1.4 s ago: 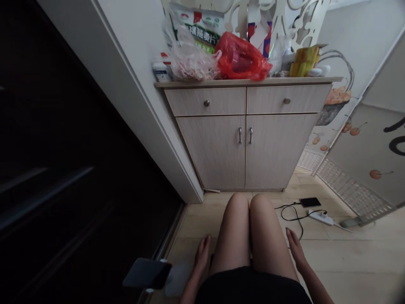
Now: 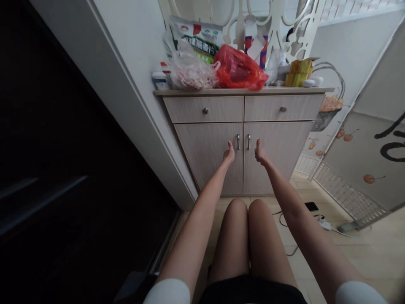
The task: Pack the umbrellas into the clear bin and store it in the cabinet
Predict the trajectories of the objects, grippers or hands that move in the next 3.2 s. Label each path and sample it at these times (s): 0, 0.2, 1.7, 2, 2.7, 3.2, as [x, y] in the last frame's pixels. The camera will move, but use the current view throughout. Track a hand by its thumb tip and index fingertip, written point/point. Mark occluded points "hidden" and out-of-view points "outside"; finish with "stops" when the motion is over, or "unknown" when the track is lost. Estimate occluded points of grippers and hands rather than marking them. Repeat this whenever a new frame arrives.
left cabinet door: [213, 159] [213, 159] [198, 182] [188, 180] [162, 176] [162, 176]
right cabinet door: [274, 158] [274, 158] [290, 172] [311, 181] [330, 173] [330, 173]

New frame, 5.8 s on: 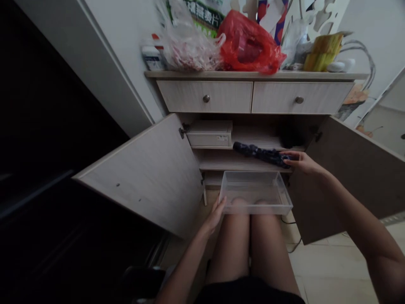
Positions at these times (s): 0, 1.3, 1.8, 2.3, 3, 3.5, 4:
blue plaid folded umbrella: [261, 155] [253, 181] stops
dark plaid folded umbrella: hidden [287, 135] [274, 138] [258, 196] [256, 191] stops
right hand: [282, 162]/[278, 155] [281, 145]/[285, 140] [289, 147]/[288, 145] [283, 197]/[276, 192] [278, 160]/[278, 160] [290, 143]/[293, 140] unknown

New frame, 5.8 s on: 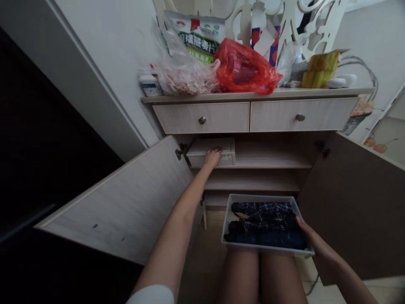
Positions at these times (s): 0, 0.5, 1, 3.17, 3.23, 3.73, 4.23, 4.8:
clear plastic bin: [266, 225] [267, 223] [290, 194] hidden hidden hidden hidden hidden
white plastic box cover: [212, 152] [213, 161] [215, 172] [247, 157] [246, 157] [246, 149] [246, 145] [246, 145]
blue plaid folded umbrella: [261, 208] [261, 208] [293, 183] hidden hidden hidden hidden hidden
dark plaid folded umbrella: [263, 223] [263, 223] [290, 194] hidden hidden hidden hidden hidden
navy folded umbrella: [266, 239] [266, 239] [289, 204] hidden hidden hidden hidden hidden
right hand: [297, 219]/[281, 214] [296, 214]/[286, 215] [326, 199]/[312, 197] [278, 154]/[274, 154] [275, 157]/[273, 156] [265, 152]/[267, 154] [263, 145]/[266, 149] [280, 165]/[282, 159]

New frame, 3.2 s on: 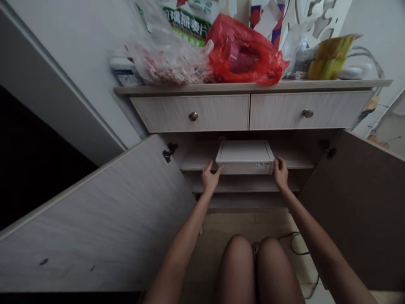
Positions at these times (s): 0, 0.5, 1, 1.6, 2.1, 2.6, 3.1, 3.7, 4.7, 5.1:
left cabinet door: [108, 223] [108, 223] [108, 223] [108, 223] [135, 218] [158, 214] [202, 191] [208, 180] [207, 176] [207, 180]
right cabinet door: [361, 211] [361, 211] [361, 211] [361, 211] [350, 207] [340, 203] [301, 182] [290, 177] [290, 175] [293, 178]
white plastic box cover: [245, 157] [245, 148] [244, 144] stops
left hand: [220, 163]/[216, 161] [226, 154]/[225, 157] unknown
right hand: [277, 157]/[274, 156] [265, 151]/[267, 153] [263, 143]/[265, 147] [283, 167]/[285, 160] unknown

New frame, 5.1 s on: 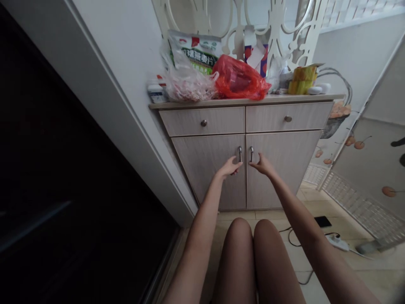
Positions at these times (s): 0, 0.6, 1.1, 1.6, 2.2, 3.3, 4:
left cabinet door: [213, 171] [213, 171] [213, 171] [214, 174] [201, 187] [147, 198] [147, 198]
right cabinet door: [280, 169] [280, 169] [280, 169] [280, 171] [297, 178] [340, 192] [340, 192]
left hand: [241, 163]/[238, 157] [233, 166]/[232, 156] [238, 160]/[236, 156] [239, 165]/[241, 163] [204, 203]/[205, 200] [171, 204]/[160, 193] [230, 151]/[230, 143]

